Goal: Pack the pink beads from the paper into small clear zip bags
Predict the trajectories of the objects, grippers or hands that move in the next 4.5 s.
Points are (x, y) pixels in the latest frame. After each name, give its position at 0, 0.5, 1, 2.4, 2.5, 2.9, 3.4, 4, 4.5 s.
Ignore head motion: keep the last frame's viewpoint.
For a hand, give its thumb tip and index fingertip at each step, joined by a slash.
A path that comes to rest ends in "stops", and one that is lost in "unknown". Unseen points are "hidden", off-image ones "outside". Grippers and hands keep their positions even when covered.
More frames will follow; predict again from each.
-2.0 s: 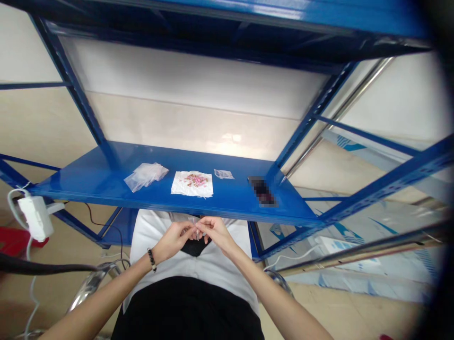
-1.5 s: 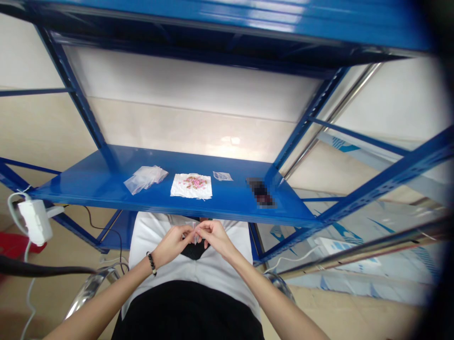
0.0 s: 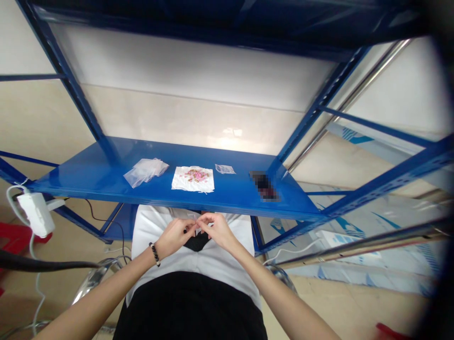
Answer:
small clear zip bag: (197, 229) (197, 230) (197, 230) (198, 230) (198, 231) (198, 229) (205, 222) (202, 220) (199, 218)
left hand: (198, 225)/(198, 234) (197, 227)/(197, 237) (195, 229)/(194, 237) (192, 232)/(188, 239) (191, 231)/(188, 239) (193, 226)/(190, 235) (193, 220)/(198, 219) (191, 219)/(194, 222) (189, 216)/(192, 216)
right hand: (198, 222)/(196, 225) (198, 223)/(196, 225) (199, 227)/(196, 229) (204, 230)/(201, 220) (205, 230)/(202, 220) (201, 225)/(200, 216) (207, 221)/(208, 202) (210, 220)/(211, 197) (222, 201)/(209, 197)

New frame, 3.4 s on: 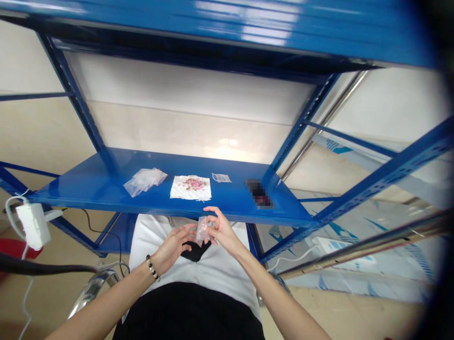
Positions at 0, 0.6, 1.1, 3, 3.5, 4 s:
small clear zip bag: (202, 230) (199, 227) (196, 225) (194, 235) (173, 206) (172, 205)
left hand: (191, 228)/(196, 227) (189, 226)/(192, 230) (187, 223)/(190, 224) (190, 234)/(193, 235) (163, 211)/(165, 208) (162, 207)/(164, 205)
right hand: (205, 228)/(205, 210) (207, 227)/(208, 204) (218, 208)/(206, 205) unknown

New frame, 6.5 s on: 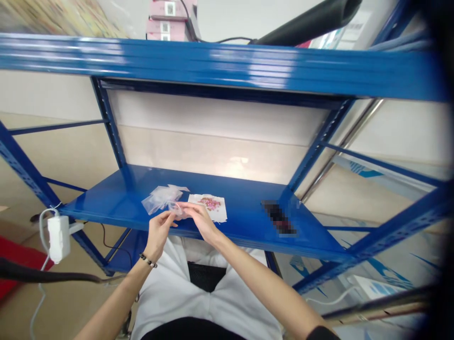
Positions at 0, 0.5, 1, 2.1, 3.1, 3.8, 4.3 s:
small clear zip bag: (178, 211) (182, 209) (162, 177) hidden hidden hidden hidden
left hand: (177, 212)/(180, 211) (176, 207)/(176, 212) (160, 174)/(160, 179) (168, 204)/(167, 191) (184, 229)/(189, 232) (184, 236)/(188, 242) (174, 186)/(170, 186)
right hand: (185, 207)/(178, 204) (192, 207)/(191, 214) (188, 187)/(185, 181) (187, 188)/(182, 183) (182, 196)/(176, 197) (219, 211)/(219, 209) (219, 209)/(218, 211)

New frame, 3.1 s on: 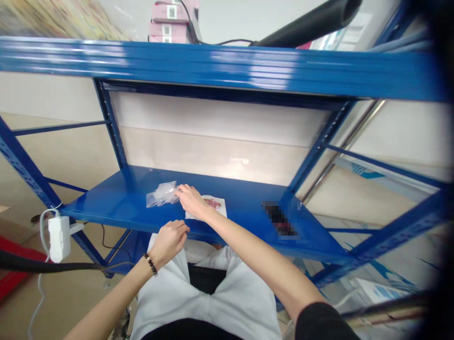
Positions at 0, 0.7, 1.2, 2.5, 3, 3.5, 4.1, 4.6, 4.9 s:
left hand: (184, 231)/(189, 234) (185, 238)/(189, 244) (175, 187)/(170, 187) (201, 262)/(203, 264) (204, 260)/(206, 263) (204, 256)/(206, 259) (203, 252)/(204, 256) (198, 248)/(200, 254) (198, 252)/(200, 257)
right hand: (182, 198)/(177, 198) (220, 212)/(219, 211) (219, 211)/(218, 213) (209, 268)/(206, 267) (210, 264)/(209, 263) (209, 263)/(210, 268) (217, 249)/(212, 251) (221, 205)/(220, 207) (220, 204)/(219, 208)

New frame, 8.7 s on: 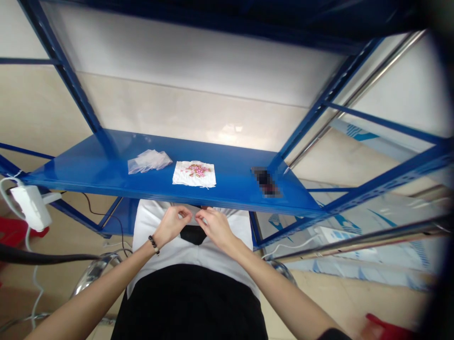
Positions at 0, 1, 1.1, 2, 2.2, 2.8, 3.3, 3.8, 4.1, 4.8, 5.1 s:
small clear zip bag: (192, 217) (196, 225) (194, 226) (182, 207) (181, 211) (193, 225) (192, 227) (180, 208) (174, 210) (177, 212) (177, 213)
left hand: (191, 214)/(193, 217) (208, 229)/(210, 220) (209, 232)/(210, 226) (193, 202)/(192, 206) (195, 207)/(190, 212) (205, 229)/(204, 231) (205, 232)/(204, 236) (188, 203)/(190, 202) (180, 201)/(183, 199) (186, 203)/(190, 202) (187, 205)/(189, 205)
right hand: (198, 218)/(196, 219) (200, 218)/(197, 220) (199, 221)/(196, 223) (212, 166)/(212, 167) (207, 168)/(208, 169) (201, 214)/(199, 216) (196, 218)/(194, 223) (215, 194)/(211, 193) (215, 197)/(211, 194) (210, 200)/(205, 198) (212, 190)/(206, 187)

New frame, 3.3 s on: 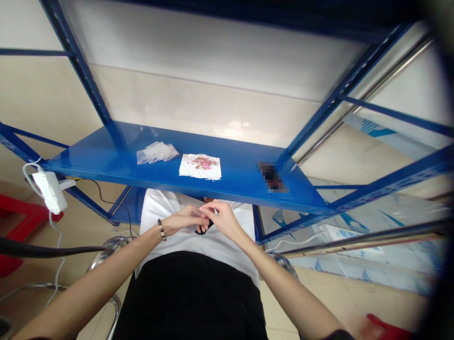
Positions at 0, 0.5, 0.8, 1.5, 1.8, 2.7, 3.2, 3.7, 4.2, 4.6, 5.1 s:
small clear zip bag: (197, 215) (186, 196) (181, 198) (183, 200) (184, 200) (189, 205) (191, 206) (198, 220) (198, 221) (197, 221) (193, 211)
left hand: (210, 220)/(208, 225) (194, 191)/(196, 192) (187, 190)/(190, 188) (192, 192)/(196, 192) (193, 193)/(196, 194) (198, 198)/(203, 198) (199, 198)/(204, 198) (209, 219)/(211, 220) (210, 226)/(212, 229) (211, 224)/(213, 226) (201, 204)/(203, 205)
right hand: (201, 207)/(199, 212) (220, 186)/(216, 184) (220, 188)/(216, 186) (216, 191)/(210, 189) (218, 182)/(211, 179) (210, 165)/(209, 167) (209, 197)/(208, 198) (207, 206)/(205, 207) (201, 213)/(200, 215) (201, 211)/(199, 214) (218, 193)/(210, 196)

